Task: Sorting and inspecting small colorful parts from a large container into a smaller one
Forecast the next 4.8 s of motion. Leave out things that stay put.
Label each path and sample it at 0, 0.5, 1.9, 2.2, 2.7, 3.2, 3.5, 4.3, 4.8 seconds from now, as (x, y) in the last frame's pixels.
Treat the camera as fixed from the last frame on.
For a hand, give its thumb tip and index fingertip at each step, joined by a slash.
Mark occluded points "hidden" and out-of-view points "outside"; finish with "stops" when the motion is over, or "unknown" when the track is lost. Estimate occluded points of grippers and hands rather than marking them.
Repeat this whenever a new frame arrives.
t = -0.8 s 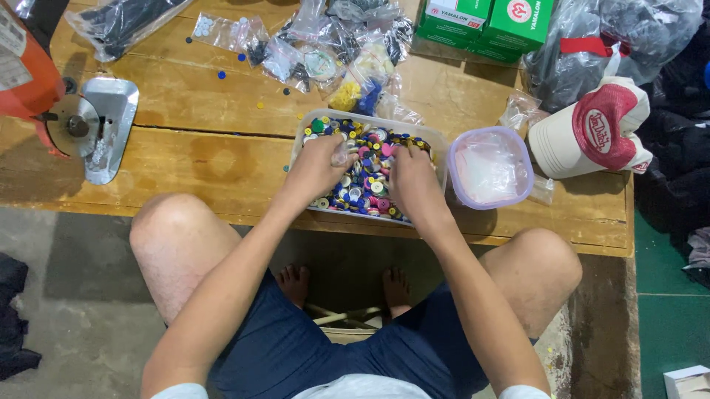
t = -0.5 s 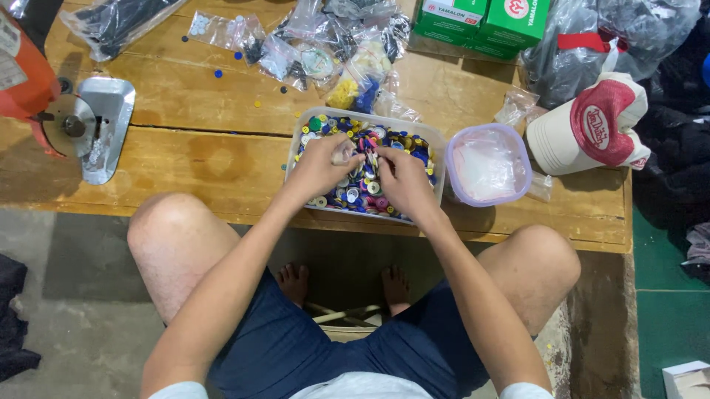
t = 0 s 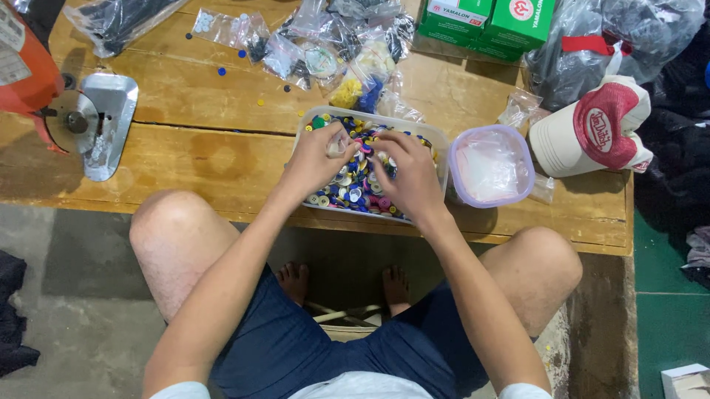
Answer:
left hand: (354, 144)/(344, 151) (355, 144)/(343, 152) (364, 144)/(368, 139) (360, 148)/(363, 142) (357, 146)/(356, 144) (363, 149)/(365, 142) (359, 141)/(361, 135) (364, 139)/(365, 133) (377, 143)/(379, 134)
right hand: (374, 159)/(367, 144) (360, 168)/(358, 159) (375, 149)/(375, 136) (387, 147)/(384, 140) (375, 160)/(368, 152) (377, 149)/(372, 142) (382, 147)/(373, 129) (368, 149)/(375, 132) (373, 148)/(377, 133)

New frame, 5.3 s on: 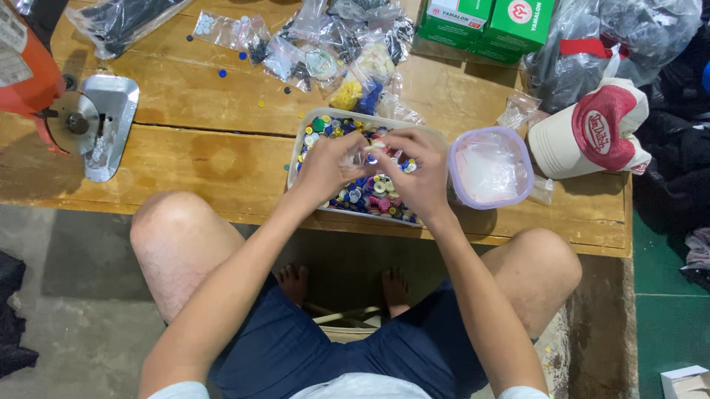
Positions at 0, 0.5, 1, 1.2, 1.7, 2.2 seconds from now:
small clear plastic bag of white buttons: (354, 158) (355, 162) (333, 144) (336, 159) (341, 154) (351, 157)
left hand: (379, 171)/(368, 158) (378, 170)/(375, 148) (351, 143)/(341, 146) (342, 161)/(336, 158) (353, 157)/(353, 159) (366, 170)/(367, 160)
right hand: (371, 150)/(376, 139) (370, 160)/(358, 150) (382, 161)/(387, 142) (394, 176)/(396, 157) (381, 174)/(380, 160) (384, 171)/(386, 155)

